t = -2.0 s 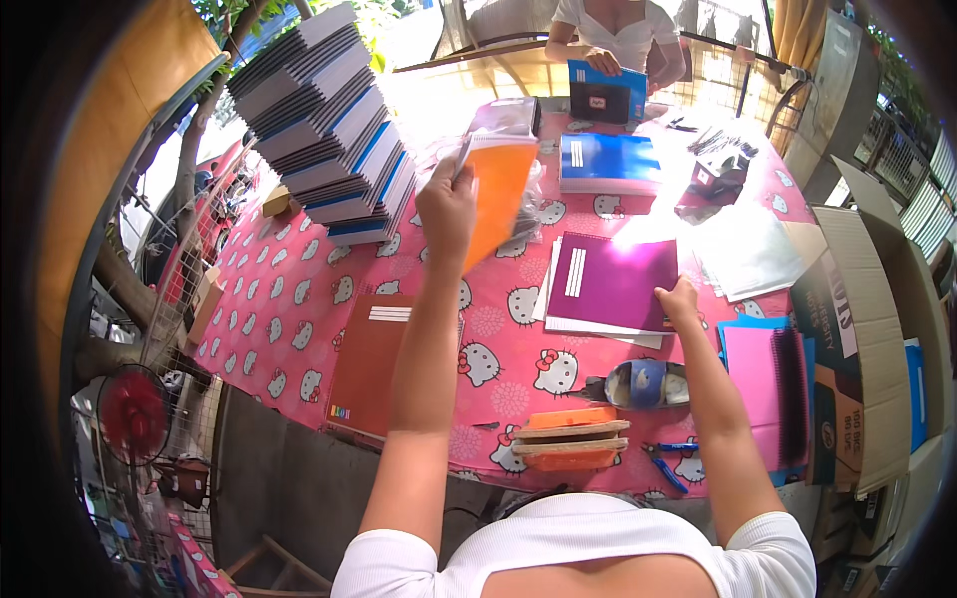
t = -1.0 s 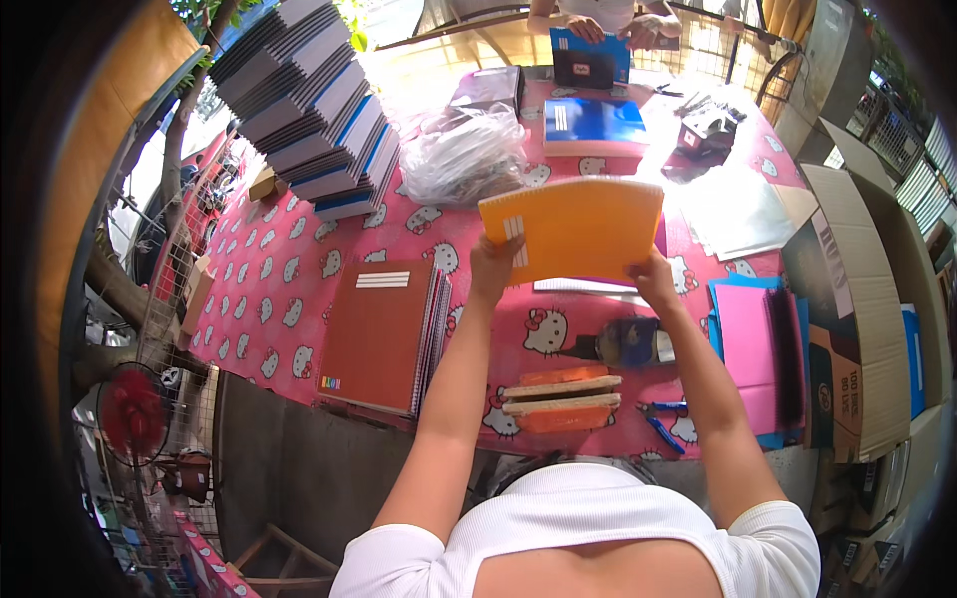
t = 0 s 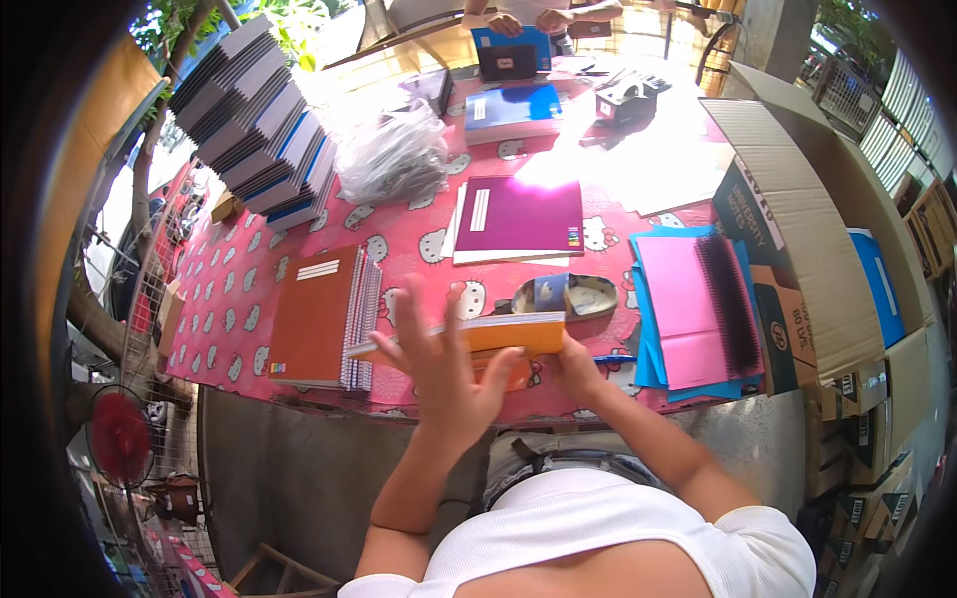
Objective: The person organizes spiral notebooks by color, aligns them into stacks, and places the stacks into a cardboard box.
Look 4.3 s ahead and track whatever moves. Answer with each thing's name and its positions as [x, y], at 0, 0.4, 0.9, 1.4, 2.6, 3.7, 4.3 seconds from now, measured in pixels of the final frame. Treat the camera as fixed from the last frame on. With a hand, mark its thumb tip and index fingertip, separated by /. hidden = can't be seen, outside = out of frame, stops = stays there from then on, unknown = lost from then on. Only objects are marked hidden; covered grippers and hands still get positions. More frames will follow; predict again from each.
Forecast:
orange notebook: [467, 338] [447, 343] [446, 343] [442, 340] [441, 350] [438, 353] [436, 357]
black spiral binding coil: hidden [705, 255] [601, 317] [607, 314] [615, 313] [636, 336] [634, 346]
left hand: [498, 341]/[447, 284] [534, 323]/[531, 306] [542, 330]/[538, 314] [539, 329]/[532, 308] [540, 355]/[533, 339] [537, 348]/[533, 325] [526, 354]/[518, 332]
right hand: [537, 359]/[537, 338] [699, 273]/[709, 272] [600, 323]/[588, 294] [588, 341]/[575, 299] [587, 340]/[573, 335] [554, 342]/[562, 329] [548, 351]/[551, 334]

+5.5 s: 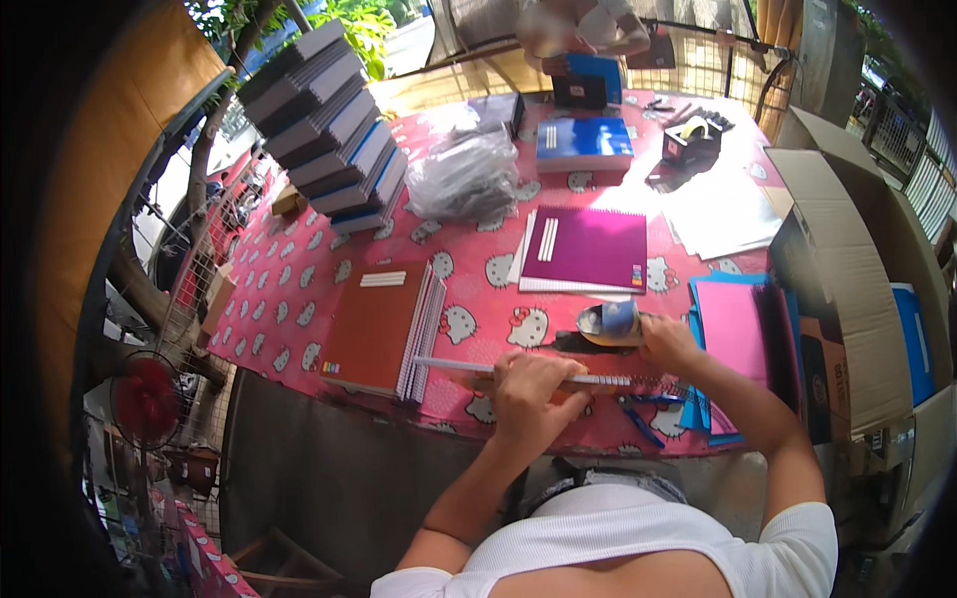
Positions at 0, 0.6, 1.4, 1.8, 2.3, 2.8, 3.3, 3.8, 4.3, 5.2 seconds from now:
orange notebook: [501, 374] [495, 377] [536, 376] [537, 374] [543, 374] [528, 375] [525, 371] [528, 365] [566, 364] [468, 292]
blue slide sandal: [618, 323] [621, 310] [541, 317] [531, 335] [529, 331] [502, 318] [548, 314] [566, 329] stops
blue-handled cutting pliers: [641, 413] [641, 413] [641, 413] [641, 413] [641, 413] [641, 413] [641, 413] [640, 416] [557, 416] [655, 398]
black spiral binding coil: [636, 381] [613, 379] [587, 360] [597, 364] [580, 366] [562, 368] [520, 356] [523, 346] [558, 336] [437, 241]
left hand: [587, 388]/[577, 366] [578, 381]/[551, 340] [504, 374]/[479, 355] [485, 369]/[456, 354] [490, 373]/[465, 359] [456, 368]/[441, 353] [443, 370]/[433, 350] [439, 353]/[441, 346] [518, 364]/[497, 353] [368, 309]/[365, 300]
right hand: [640, 348]/[643, 320] [625, 344]/[610, 306] [563, 339]/[549, 309] [561, 351]/[538, 328] [555, 350]/[534, 320] [531, 337]/[508, 313] [578, 338]/[569, 307] [649, 432]/[667, 401] [564, 451]/[582, 397] [650, 407]/[665, 386]

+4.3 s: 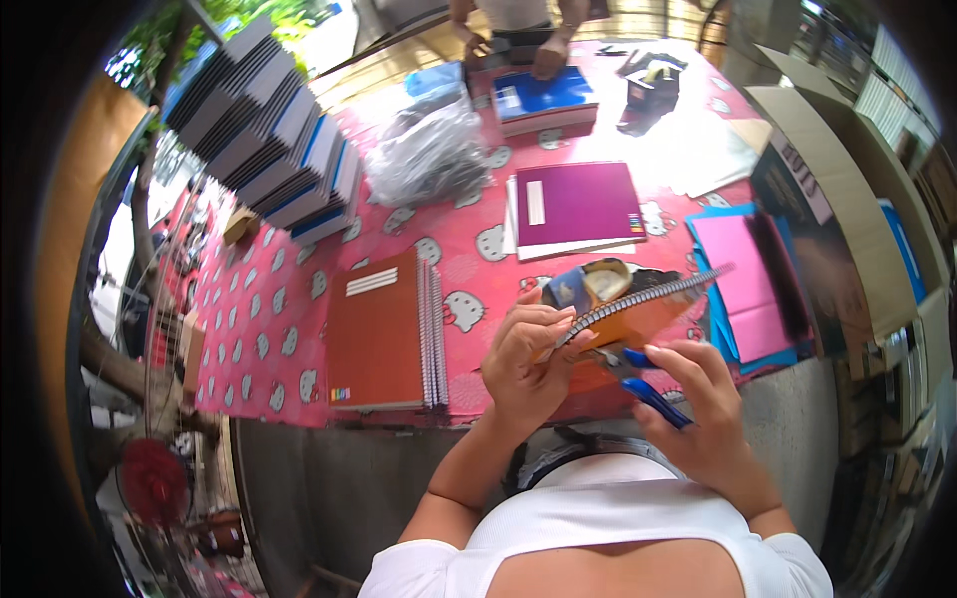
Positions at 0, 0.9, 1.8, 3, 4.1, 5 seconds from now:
orange notebook: [631, 324] [503, 270] [377, 342] [375, 330] stops
purple notebook: [577, 205] [577, 205] [568, 208] [554, 213] [559, 333] [596, 312]
blue-handled cutting pliers: [640, 380] [679, 338] [677, 355] stops
black spiral binding coil: [636, 298] [456, 219] [324, 335] [326, 330] hidden hidden
left hand: [582, 335]/[562, 329] [387, 313]/[379, 303] [319, 388]/[318, 392] [512, 245]/[489, 235] [562, 344]/[488, 331] [656, 319]/[652, 303]
right hand: [649, 412]/[661, 354] [681, 350]/[691, 327] [614, 219]/[634, 210] [605, 232]/[605, 204] [625, 347]/[623, 324] [704, 294]/[694, 278]

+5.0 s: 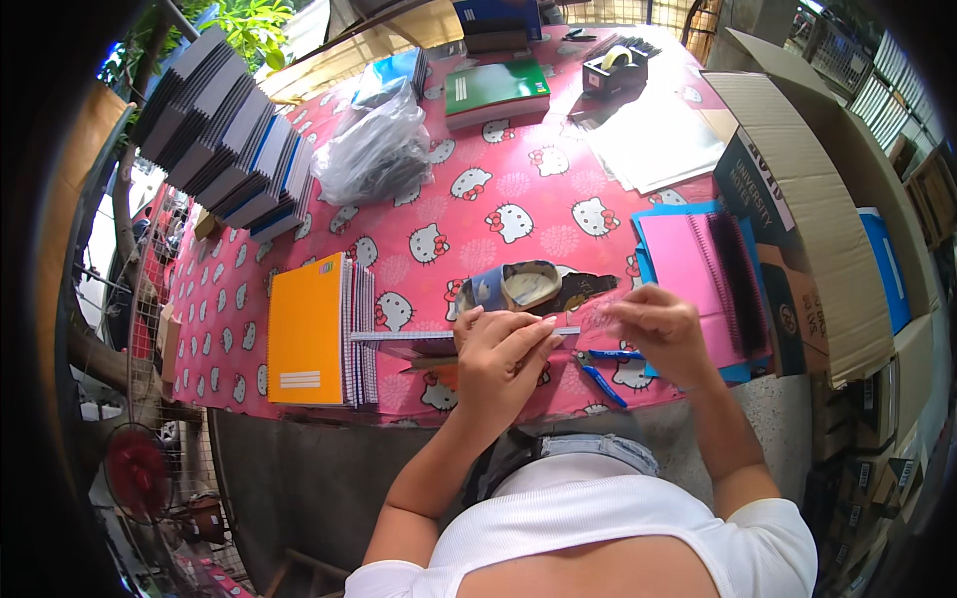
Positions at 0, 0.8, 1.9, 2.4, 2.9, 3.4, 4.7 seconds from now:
purple notebook: [453, 342] [458, 351] [461, 359] [456, 348] [453, 346] [482, 343] [490, 329]
blue slide sandal: [508, 289] [508, 289] [508, 289] [517, 282] [648, 254] [591, 282] [460, 282]
black spiral binding coil: [621, 311] [639, 331] [602, 361] [602, 361] [602, 361] [547, 343] [457, 338]
left hand: [556, 339]/[551, 322] [557, 362]/[553, 346] [553, 378]/[543, 350] [549, 359]/[527, 335] [546, 350]/[525, 340] [517, 348]/[489, 330] [423, 339]/[365, 312]
right hand: [627, 308]/[614, 291] [594, 362]/[586, 347] [565, 294]/[559, 280] [544, 296]/[543, 272] [605, 300]/[596, 271] [585, 311]/[563, 283] [481, 304]/[451, 270]

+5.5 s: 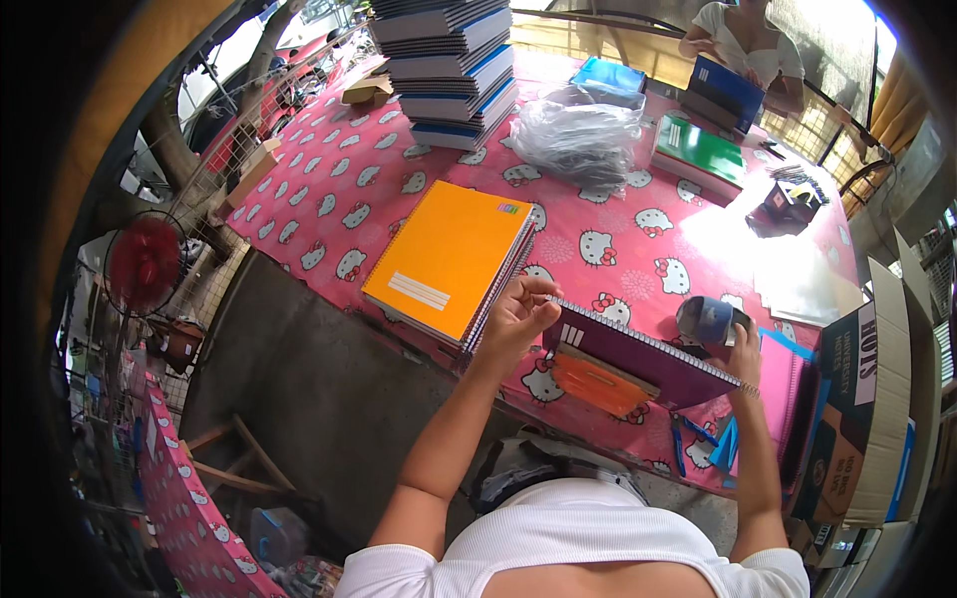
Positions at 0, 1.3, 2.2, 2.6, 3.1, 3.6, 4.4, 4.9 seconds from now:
purple notebook: [643, 360] [702, 378] [453, 260] [453, 259] [446, 265] stops
blue-handled cutting pliers: [685, 437] [659, 405] [669, 434] [669, 434] hidden hidden hidden [707, 237]
orange wooden notebook holder: [601, 383] [601, 383] [610, 256] [643, 242] [655, 287] stops
black spiral binding coil: [650, 342] [723, 362] [500, 284] [500, 292] [501, 304] [492, 296] [486, 282] [491, 279]
left hand: [558, 305]/[550, 283] [665, 358]/[674, 337] [520, 236]/[511, 198] [345, 270]/[354, 259] [331, 285]/[366, 291] [334, 274]/[357, 277] [457, 349]/[437, 346] [453, 342]/[440, 343]
right hand: [716, 354]/[735, 328] [677, 416]/[663, 396] [634, 265]/[654, 247] [618, 221]/[627, 202] [525, 183]/[518, 199] [524, 191]/[532, 194] [696, 393]/[703, 369] [686, 259]/[697, 241]

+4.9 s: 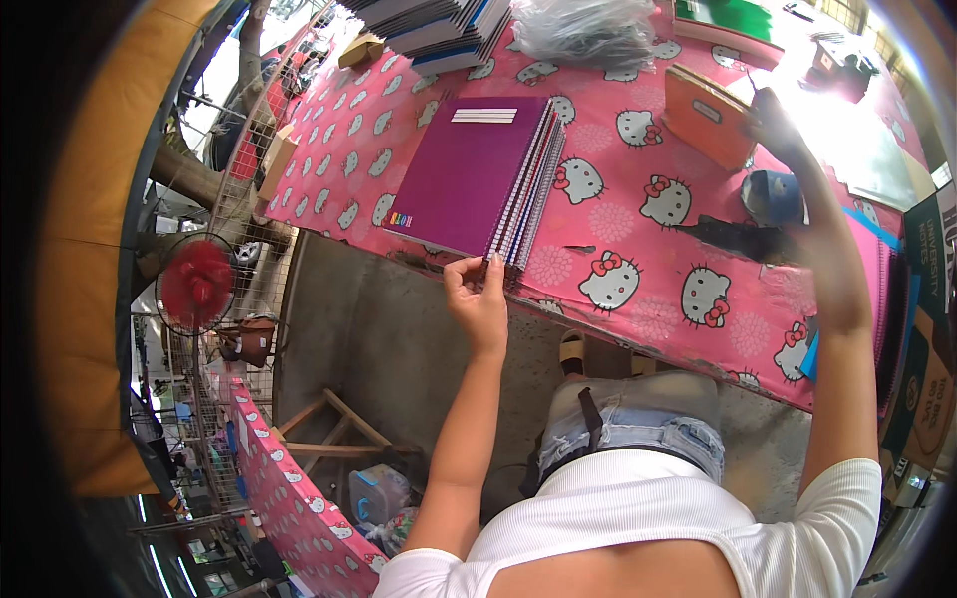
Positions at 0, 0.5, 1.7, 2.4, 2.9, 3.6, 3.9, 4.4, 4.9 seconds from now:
blue-handled cutting pliers: [757, 96] [597, 240] [530, 253] [523, 256] [536, 254] [527, 260] [535, 261] [543, 260] [536, 263]
left hand: [492, 260]/[479, 264] [496, 272]/[477, 271] [487, 269]/[476, 273] [501, 269]/[484, 270] [502, 266]/[481, 261] [499, 270]/[482, 268] [499, 271]/[485, 265] [501, 272]/[491, 267] [510, 271]/[504, 267]
right hand: [740, 128]/[748, 106] [603, 252]/[613, 220] [528, 273]/[567, 246] [528, 270]/[557, 232] [538, 266]/[567, 228] [530, 272]/[567, 251] [537, 271]/[567, 236] [544, 274]/[579, 250] [545, 281]/[576, 258]

